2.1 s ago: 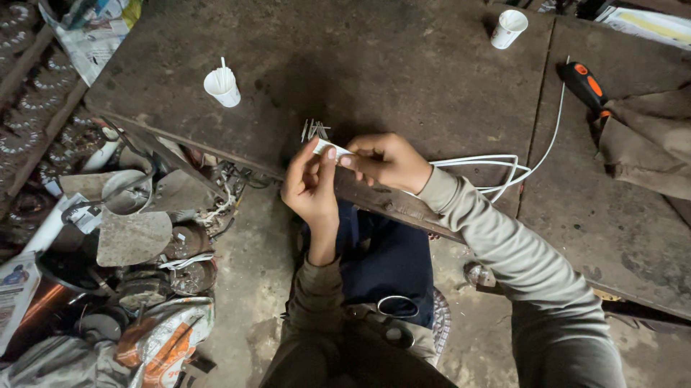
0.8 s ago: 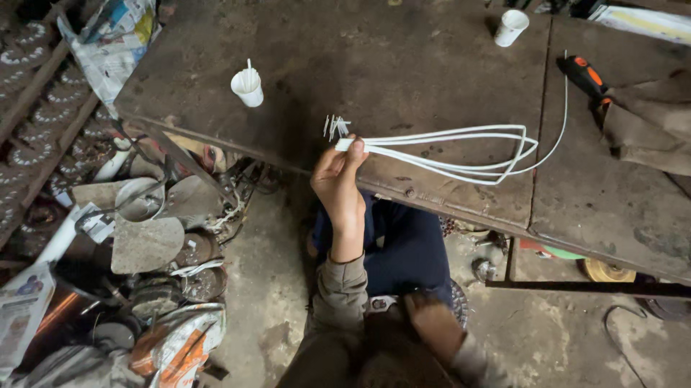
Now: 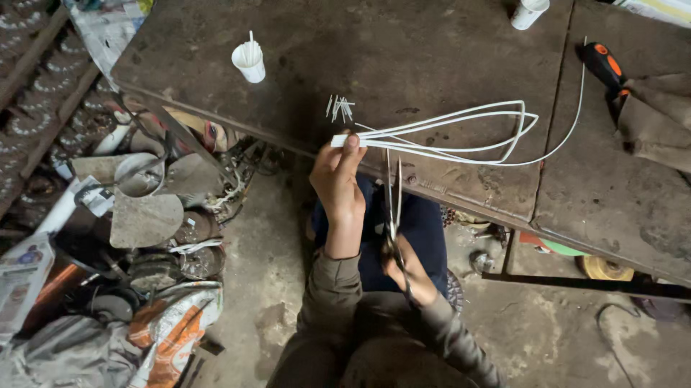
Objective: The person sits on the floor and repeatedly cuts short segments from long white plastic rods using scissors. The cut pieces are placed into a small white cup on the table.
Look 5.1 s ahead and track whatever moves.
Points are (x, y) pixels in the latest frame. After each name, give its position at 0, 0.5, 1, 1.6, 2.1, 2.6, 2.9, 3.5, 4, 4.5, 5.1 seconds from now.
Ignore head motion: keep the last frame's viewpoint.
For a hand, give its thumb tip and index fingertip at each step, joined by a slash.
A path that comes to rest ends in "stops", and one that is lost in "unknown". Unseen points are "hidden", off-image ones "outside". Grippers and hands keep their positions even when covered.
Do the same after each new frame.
large metal scissors: (392, 224) (370, 185) (367, 179) (369, 177) (366, 178) (366, 176) (369, 175) (369, 179) (360, 239) (335, 254) (334, 250)
bundle of long white rods: (459, 131) (458, 131) (458, 129) (466, 129) (466, 131) (470, 126) (500, 113) (508, 99) stops
bunch of short white rod pieces: hidden hidden hidden hidden hidden hidden hidden (353, 136) (270, 109) (230, 38) (247, 47)
left hand: (352, 140)/(348, 134) (350, 144)/(346, 137) (353, 143)/(349, 138) (356, 142)/(350, 137) (355, 140)/(352, 137) (356, 138)/(352, 136) (357, 140)/(351, 136) (357, 137)/(355, 138) (278, 112)/(268, 107) (240, 45)/(234, 41) (237, 36)/(237, 30)
right hand: (390, 264)/(382, 251) (353, 223)/(351, 194) (344, 217)/(349, 180) (343, 210)/(345, 192) (343, 216)/(345, 200) (340, 220)/(343, 207) (347, 212)/(349, 189) (343, 214)/(345, 205) (357, 257)/(358, 252) (346, 268)/(351, 265) (346, 264)/(351, 262)

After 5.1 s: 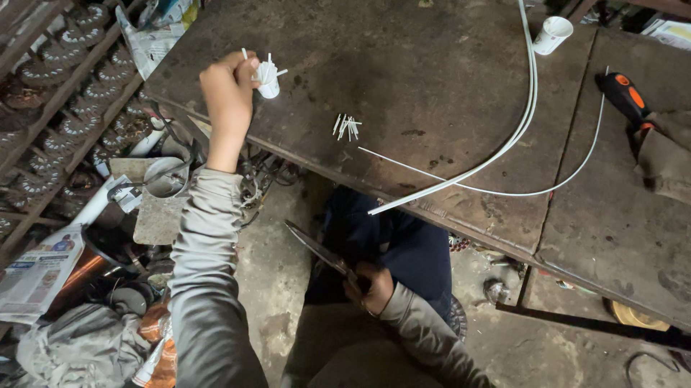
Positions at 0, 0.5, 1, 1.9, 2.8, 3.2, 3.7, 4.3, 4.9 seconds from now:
large metal scissors: (340, 266) (383, 309) (379, 312) (385, 307) stops
white paper cup of rod pieces: (267, 81) (267, 81) (287, 71) (377, 88) (386, 91) (398, 90) (397, 90) (405, 92) (405, 92)
bundle of long white rods: (525, 124) (525, 124) (525, 124) (525, 124) (525, 124) (525, 124) (525, 124) (525, 124) (520, 147)
short white rod piece: hidden hidden hidden hidden hidden hidden hidden (341, 51) (319, 114)
left hand: (253, 59)/(254, 53) (318, 141)/(324, 132) (300, 79)/(282, 76) (376, 104)/(376, 80) (375, 98)/(384, 79) (359, 70)/(363, 66) (367, 77)/(368, 69) (340, 54)/(353, 51) (321, 119)/(308, 102)
right hand: (348, 282)/(353, 281) (418, 338)/(405, 309) (396, 339)/(393, 310) (392, 84)/(392, 73) (366, 113)/(381, 70) (379, 111)/(397, 72) (376, 112)/(401, 76) (391, 109)/(424, 68) (421, 221)/(415, 206)

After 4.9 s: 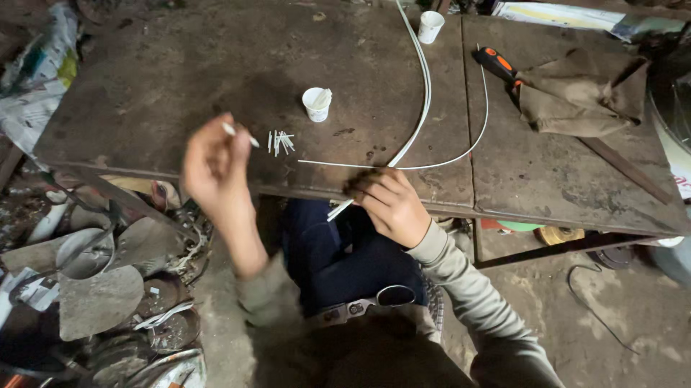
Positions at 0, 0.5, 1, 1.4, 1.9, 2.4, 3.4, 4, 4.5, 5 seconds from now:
bundle of long white rods: (419, 124) (406, 115) (413, 129) (415, 129) (416, 136) (354, 266) (372, 274) (363, 275) (371, 289) (361, 277)
short white rod piece: (240, 135) (370, 192) (359, 190) hidden hidden hidden hidden hidden hidden hidden
left hand: (243, 138)/(226, 126) (374, 201)/(364, 180) (360, 195)/(347, 174) (359, 202)/(347, 185) (343, 205)/(328, 192) (155, 290)/(106, 285) (333, 218)/(326, 195) (335, 214)/(327, 192) (344, 220)/(336, 197) (346, 214)/(340, 195)
right hand: (363, 206)/(354, 193) (398, 204)/(400, 194) (380, 209)/(384, 200) (379, 213)/(383, 206) (396, 218)/(391, 216) (463, 153)/(442, 141) (377, 250)/(370, 238) (361, 254)/(357, 233) (363, 228)/(348, 216) (363, 225)/(353, 214)

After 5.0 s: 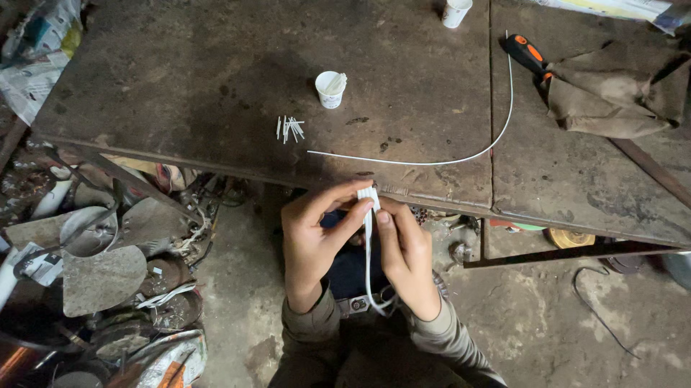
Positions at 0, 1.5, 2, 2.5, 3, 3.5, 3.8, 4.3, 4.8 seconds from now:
large metal scissors: (358, 305) (358, 305) (358, 305) (358, 305) (358, 305) (358, 305) (358, 317) (373, 319) (333, 267)
bundle of long white rods: (370, 267) (374, 268) (383, 266) (389, 267) (415, 200) (392, 132) (391, 149) (370, 156) (365, 152)
left hand: (367, 203)/(362, 181) (378, 201)/(377, 183) (385, 201)/(387, 182) (398, 202)/(402, 183) (414, 206)/(412, 190) (317, 165)/(319, 167) (309, 166)/(307, 162) (286, 173)/(283, 167) (284, 176)/(280, 170)
right hand: (383, 215)/(372, 202) (384, 214)/(382, 196) (381, 216)/(374, 225) (392, 217)/(381, 225) (416, 207)/(422, 207) (395, 330)/(394, 315) (408, 342)/(399, 324) (419, 341)/(408, 326) (346, 279)/(345, 274)

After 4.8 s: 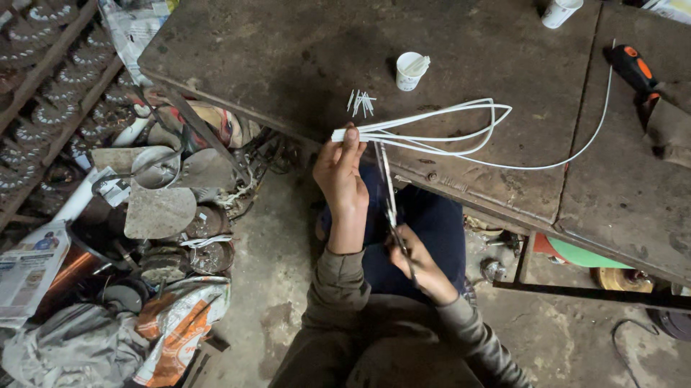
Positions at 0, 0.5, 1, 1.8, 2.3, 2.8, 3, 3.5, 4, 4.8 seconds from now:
large metal scissors: (392, 219) (375, 173) (378, 164) (381, 161) (384, 160) (379, 166) (376, 168) (416, 256) (413, 285) (418, 290)
bundle of long white rods: (437, 127) (451, 124) (456, 121) (463, 120) (466, 128) (495, 113) (528, 105) stops
bunch of short white rod pieces: hidden hidden hidden hidden hidden (364, 132) (362, 131) (354, 125) (406, 17) (379, 42)
left hand: (351, 136)/(348, 129) (354, 137)/(354, 132) (360, 138)/(358, 134) (363, 136)/(362, 135) (365, 136)/(365, 134) (363, 133)/(364, 137) (361, 132)/(361, 134) (357, 124)/(353, 117) (412, 22)/(405, 19) (385, 43)/(385, 42)
right hand: (387, 248)/(386, 244) (359, 219)/(360, 188) (352, 207)/(359, 175) (351, 215)/(355, 196) (352, 202)/(358, 184) (352, 215)/(355, 204) (356, 219)/(357, 209) (421, 288)/(428, 283) (444, 317)/(436, 302) (432, 64)/(471, 8)

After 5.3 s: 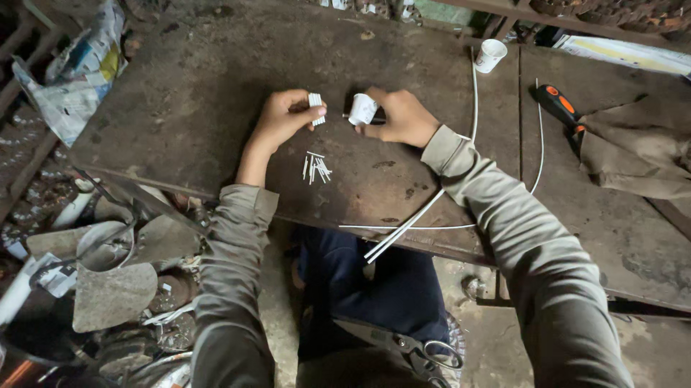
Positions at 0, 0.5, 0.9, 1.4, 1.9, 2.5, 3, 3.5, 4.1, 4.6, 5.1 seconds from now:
white paper cup of rod pieces: (363, 110) (378, 94) (355, 134) (366, 156) (372, 154) stops
bunch of short white rod pieces: (316, 109) (316, 110) (318, 111) (318, 112) (322, 110) (370, 147) stops
short white rod piece: hidden hidden hidden hidden hidden (407, 138) (402, 134) (397, 123) (377, 143) hidden hidden
short white rod piece: hidden hidden hidden (400, 73) (400, 73) (400, 73) (400, 73) (400, 73) (400, 73) (409, 71) (415, 71)
short white rod piece: hidden hidden hidden hidden hidden hidden (351, 159) (351, 159) (353, 163) (346, 135) (340, 135)
left hand: (322, 111)/(323, 108) (322, 112)/(322, 111) (323, 114)/(322, 111) (324, 114)/(322, 113) (329, 114)/(329, 109) (372, 153)/(376, 138) (362, 137)/(367, 128) (370, 147)/(374, 137) (344, 165)/(346, 152) (335, 134)/(334, 127) (383, 125)/(390, 121)
right hand: (360, 133)/(364, 107) (389, 99)/(379, 77) (376, 144)/(355, 113) (371, 184)/(364, 143) (373, 170)/(372, 141) (410, 127)/(421, 125) (413, 146)/(412, 137) (401, 141)/(395, 117) (386, 159)/(383, 145) (409, 85)/(419, 68) (418, 93)/(426, 73)

